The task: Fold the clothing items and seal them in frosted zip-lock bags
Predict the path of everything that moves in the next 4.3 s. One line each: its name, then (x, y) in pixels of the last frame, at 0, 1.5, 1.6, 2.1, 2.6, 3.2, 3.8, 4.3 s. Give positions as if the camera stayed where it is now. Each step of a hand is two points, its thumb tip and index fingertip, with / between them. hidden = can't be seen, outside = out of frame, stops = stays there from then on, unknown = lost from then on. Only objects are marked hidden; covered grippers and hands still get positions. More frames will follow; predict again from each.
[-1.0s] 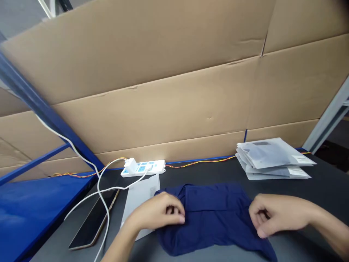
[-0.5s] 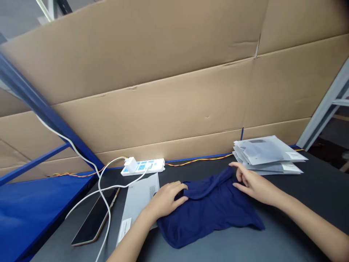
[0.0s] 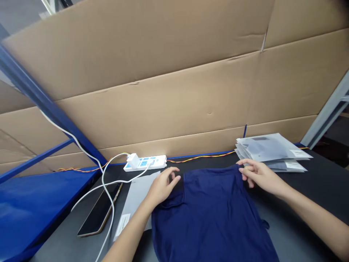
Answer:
navy blue garment: (210, 217) (210, 218) (211, 219) (214, 231) (209, 213) (215, 201) (211, 191) (221, 189)
left hand: (179, 176)/(180, 174) (183, 178)/(182, 172) (187, 180)/(184, 173) (177, 209)/(177, 209) (185, 214)/(188, 207) (167, 204)/(167, 204) (168, 193)/(162, 193) (208, 205)/(213, 189)
right hand: (240, 168)/(237, 167) (233, 172)/(230, 166) (232, 173)/(229, 169) (262, 198)/(258, 193) (263, 248)/(248, 241) (264, 199)/(257, 200) (210, 236)/(197, 207) (221, 201)/(217, 203)

